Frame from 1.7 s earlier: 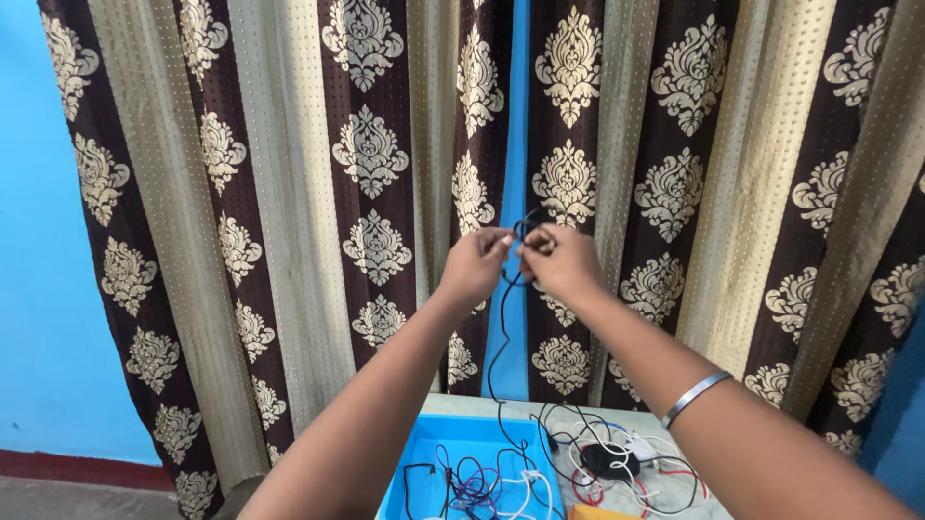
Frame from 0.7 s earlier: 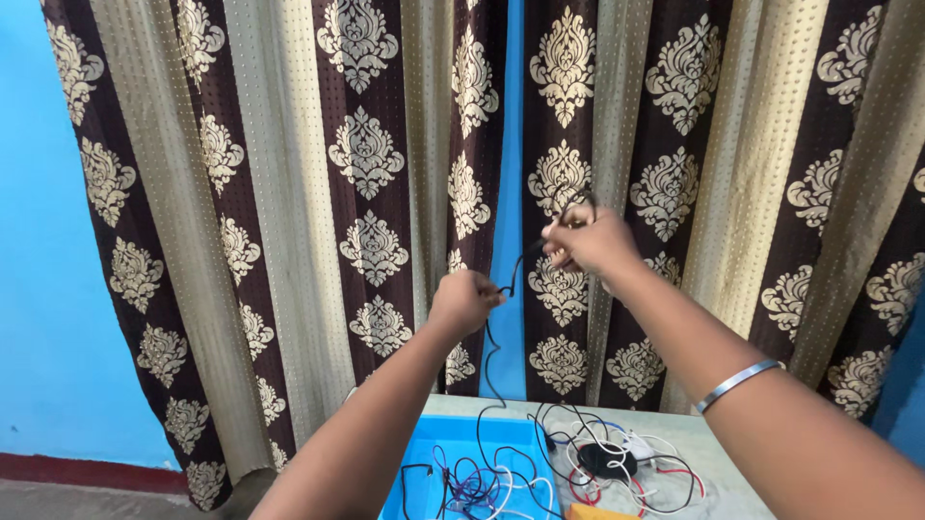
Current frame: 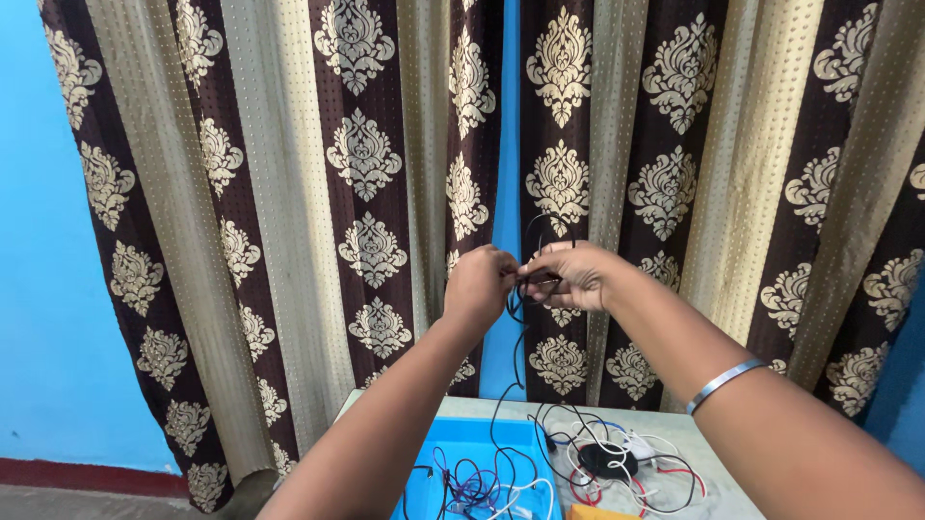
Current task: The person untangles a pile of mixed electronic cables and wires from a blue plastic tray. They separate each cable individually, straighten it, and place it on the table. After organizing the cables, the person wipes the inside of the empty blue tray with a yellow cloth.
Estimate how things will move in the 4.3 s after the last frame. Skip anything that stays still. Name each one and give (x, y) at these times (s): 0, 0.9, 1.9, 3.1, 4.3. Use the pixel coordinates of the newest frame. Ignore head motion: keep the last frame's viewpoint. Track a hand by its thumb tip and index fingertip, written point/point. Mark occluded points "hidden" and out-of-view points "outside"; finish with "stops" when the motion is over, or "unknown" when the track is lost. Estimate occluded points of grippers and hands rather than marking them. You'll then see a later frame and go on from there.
thin black cable: (523, 286) (522, 229) (520, 263) (527, 266) (597, 387)
left hand: (513, 277)/(515, 270) (499, 323)/(494, 314) (501, 239)/(511, 253) (494, 245)/(500, 253) (572, 402)/(573, 412)
right hand: (524, 267)/(531, 268) (536, 212)/(548, 205) (521, 269)/(525, 270) (517, 281)/(520, 266) (601, 396)/(602, 385)

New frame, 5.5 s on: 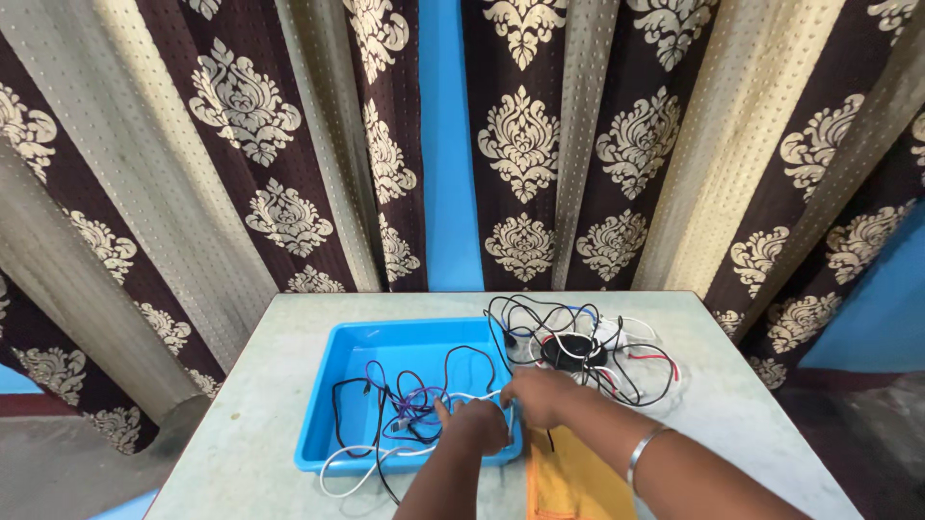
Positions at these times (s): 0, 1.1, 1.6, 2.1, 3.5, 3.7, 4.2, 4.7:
white cable: (431, 441) (426, 158) (348, 58) (369, 135) (437, 104) (439, 108) (455, 109) (504, 122)
short black cable: (380, 445) (373, 360) (298, 472) hidden hidden (317, 466) (347, 442) (384, 476)
left hand: (502, 437)/(498, 420) (448, 176)/(440, 184) (390, 151)/(389, 153) (465, 175)/(452, 169) (464, 110)/(479, 169) (480, 237)/(473, 241) (478, 307)/(487, 265) (477, 300)/(470, 250)
right hand: (531, 415)/(507, 405) (530, 208)/(536, 210) (588, 146)/(576, 161) (480, 50)/(487, 55) outside/(479, 11) outside outside outside

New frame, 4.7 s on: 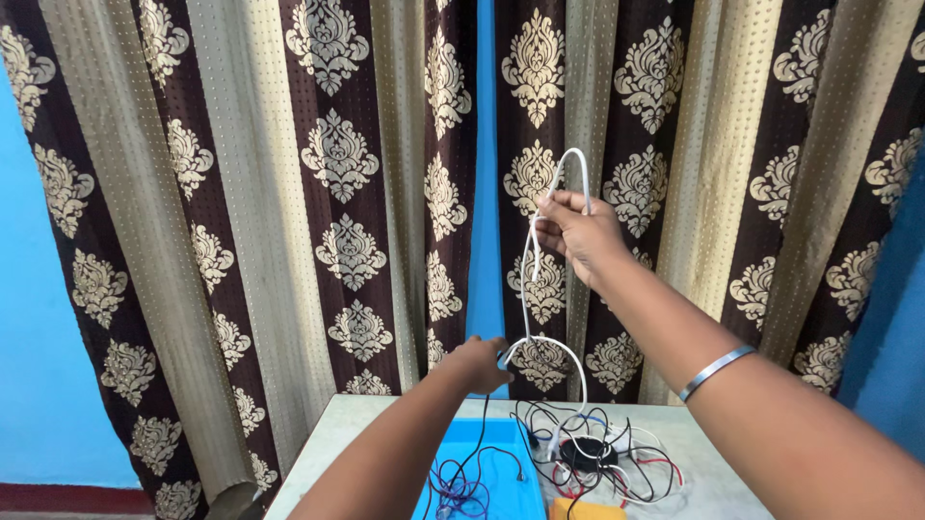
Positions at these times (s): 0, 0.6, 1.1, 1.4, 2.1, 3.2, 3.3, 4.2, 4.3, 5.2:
white cable: (529, 289) (533, 296) (547, 302) (549, 302) (548, 286) (585, 327) (590, 324) (620, 447) stops
short black cable: (483, 416) (467, 431) (529, 475) (571, 504) (571, 504) (571, 504) (571, 504) (571, 504) (578, 481) (564, 471)
left hand: (510, 380)/(505, 348) (505, 352)/(491, 354) (508, 333)/(499, 343) (510, 310)/(501, 325) (508, 280)/(499, 293) (553, 329)/(544, 319) (563, 339)/(551, 319) outside/(554, 490) outside/(547, 504) (498, 471)/(502, 471)
right hand: (541, 202)/(539, 203) (556, 209)/(554, 212) (563, 225)/(561, 229) (553, 244)/(553, 247) (547, 249)/(546, 246) (586, 292)/(588, 289) (587, 299)/(595, 293) (607, 439)/(578, 397) (591, 445)/(563, 412) outside

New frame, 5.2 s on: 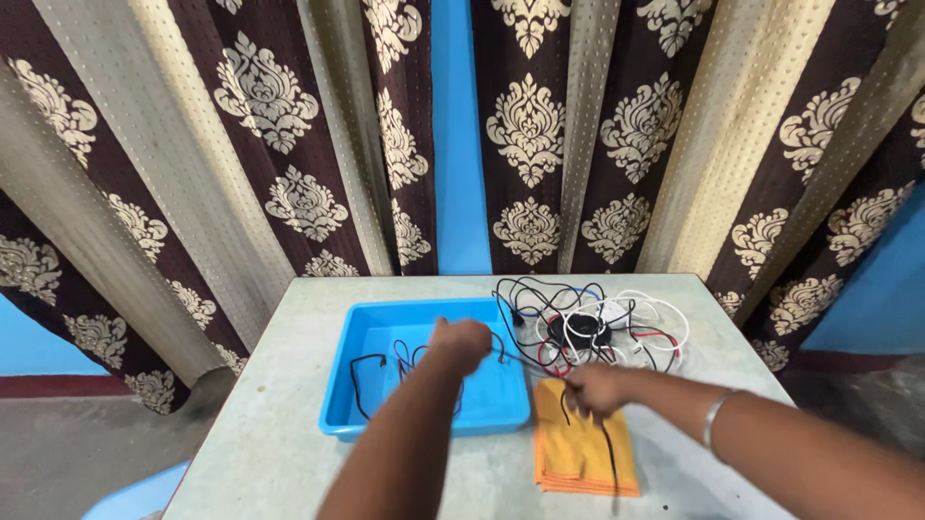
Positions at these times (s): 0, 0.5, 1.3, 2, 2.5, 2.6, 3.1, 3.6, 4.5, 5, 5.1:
short black cable: (556, 378) (501, 197) (447, 209) (521, 106) (512, 124) (500, 84) (485, 142) (595, 257) (692, 374) stops
dark maroon cable: (376, 373) (376, 373) (376, 373) (376, 373) (376, 373) (376, 373) (376, 373) (376, 373) (402, 358) (399, 264) (386, 251)
purple cable: (412, 364) (412, 364) (412, 364) (412, 364) (412, 364) (412, 364) (412, 364) (412, 364) (415, 381) (389, 332) (382, 312)
left hand: (478, 356)/(482, 355) (427, 223)/(427, 222) (484, 171)/(485, 185) (427, 182)/(430, 200) (478, 158)/(483, 171) (503, 153)/(505, 168) (508, 186)/(510, 199) (466, 296)/(463, 287) (456, 364)/(457, 360) (413, 286)/(427, 267) (411, 269)/(423, 246)
right hand: (580, 404)/(573, 409) (580, 240)/(584, 250) (495, 153)/(495, 173) (650, 44)/(644, 63) (551, 115)/(544, 103) (530, 142)/(518, 124) (520, 192)/(511, 178) (619, 274)/(612, 270) (540, 306)/(534, 307) (479, 284)/(480, 265) (476, 272)/(482, 234)

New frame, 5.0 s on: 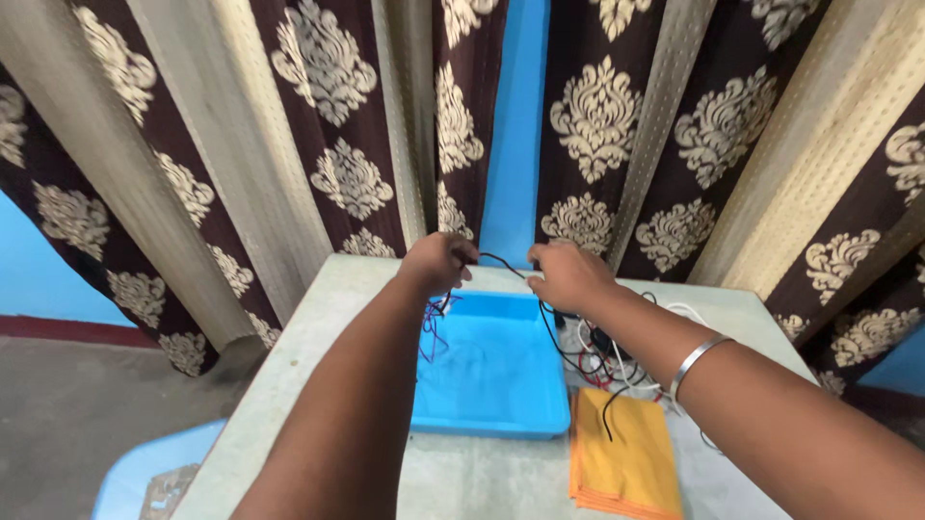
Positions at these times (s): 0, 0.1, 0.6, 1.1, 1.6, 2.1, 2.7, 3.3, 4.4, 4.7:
dark maroon cable: (494, 259) (495, 243) (487, 204) (523, 187) (491, 135) (530, 143) (611, 151) (630, 101) (617, 121) (631, 45)
purple cable: (434, 321) (430, 301) (474, 305) (501, 267) (454, 515) stops
left hand: (460, 276)/(475, 257) (461, 258)/(475, 235) (491, 164)/(501, 150) (489, 279)/(500, 234) (519, 235)/(516, 200) (544, 141)/(552, 160) (576, 170)/(600, 176) (553, 214)/(534, 224) (585, 155)/(589, 149) (517, 192)/(520, 208)
right hand: (532, 281)/(534, 261) (530, 268)/(540, 228) (570, 241)/(579, 214) (588, 142)/(575, 159) (590, 69)/(571, 106) (629, 71)/(620, 96) (616, 98)/(593, 106) (688, 20)/(660, 41) (605, 139)/(598, 139) (728, 27)/(709, 55)

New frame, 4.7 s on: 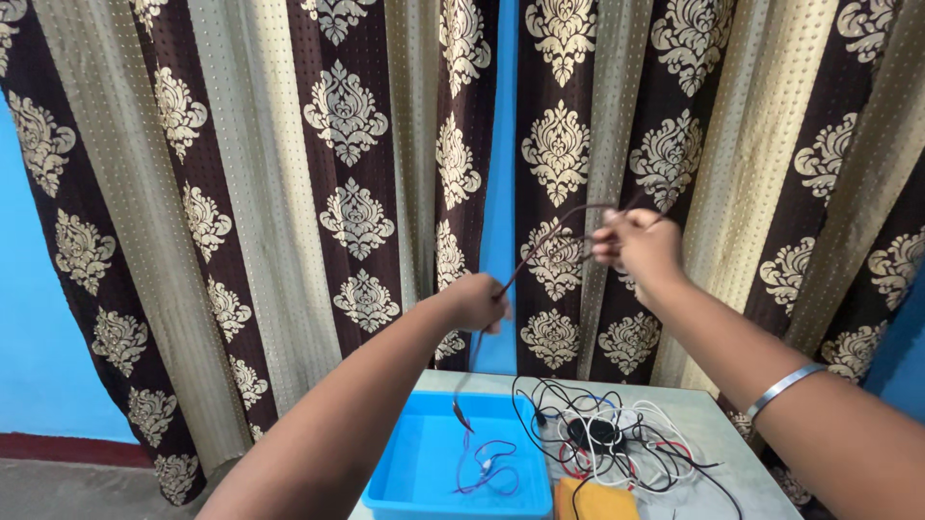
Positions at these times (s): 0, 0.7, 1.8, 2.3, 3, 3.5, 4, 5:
dark maroon cable: (549, 238) (524, 276) (535, 243) (533, 243) (618, 323) (650, 383) (644, 504) (644, 504)
purple cable: (486, 465) (491, 454) (512, 423) (520, 478) (520, 478) (520, 478) (529, 479) (528, 344)
left hand: (499, 308)/(502, 319) (512, 238)/(514, 251) (473, 256)/(464, 250) (514, 279)/(517, 282) (507, 330)/(509, 334) (498, 444)/(495, 444) (524, 468)/(520, 457) (504, 350)/(505, 360)
right hand: (611, 216)/(604, 230) (522, 314)/(536, 308) (546, 229)/(537, 237) (534, 227)/(528, 237) (609, 324)/(612, 329) (647, 376)/(658, 379) (634, 417)/(637, 397) (615, 341)/(611, 338)

